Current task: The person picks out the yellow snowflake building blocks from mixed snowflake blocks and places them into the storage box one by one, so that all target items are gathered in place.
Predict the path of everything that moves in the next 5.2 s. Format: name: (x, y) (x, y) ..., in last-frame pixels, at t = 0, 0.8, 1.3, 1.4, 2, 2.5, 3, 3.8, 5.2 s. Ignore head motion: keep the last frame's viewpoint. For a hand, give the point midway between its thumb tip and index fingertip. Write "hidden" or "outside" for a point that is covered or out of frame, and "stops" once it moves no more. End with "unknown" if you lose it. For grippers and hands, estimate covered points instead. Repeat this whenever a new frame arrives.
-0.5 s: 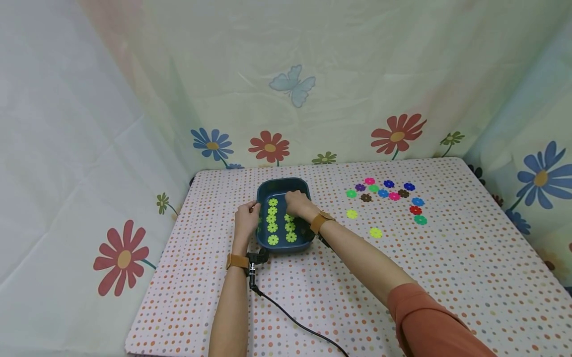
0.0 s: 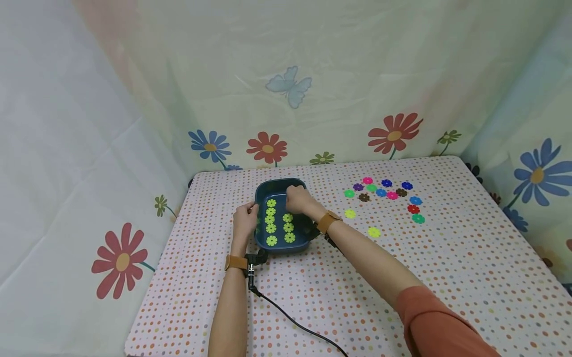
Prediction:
yellow snowflake block: (374, 232) (374, 232) (374, 232) (374, 232) (374, 232) (374, 231) (375, 229) (346, 202) (285, 205)
right hand: (303, 204) (339, 192) (374, 194) (379, 196) (395, 214) (389, 231) (389, 229) (361, 198) (302, 197)

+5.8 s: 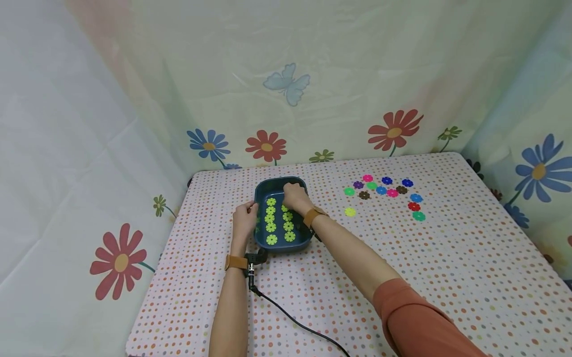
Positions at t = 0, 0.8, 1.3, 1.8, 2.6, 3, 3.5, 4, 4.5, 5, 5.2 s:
yellow snowflake block: (350, 212) (350, 212) (350, 212) (350, 212) (350, 212) (350, 212) (350, 212) (350, 211) (350, 210) (350, 198) (341, 190)
right hand: (298, 196) (298, 198) (299, 196) (306, 195) (356, 194) (369, 200) (365, 209) (364, 212) (367, 209) (366, 194) (356, 187)

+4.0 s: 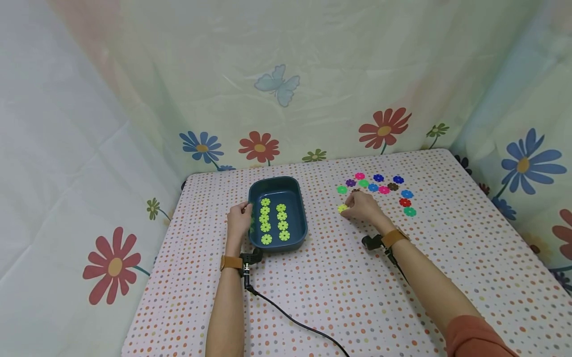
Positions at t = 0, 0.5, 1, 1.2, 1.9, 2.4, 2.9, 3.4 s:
yellow snowflake block: (343, 208) (343, 208) (342, 196) (333, 188) (293, 185) (280, 190) (277, 197) hidden
right hand: (356, 209) (359, 206) (358, 192) (348, 185) (309, 181) (297, 186) (292, 188) unknown

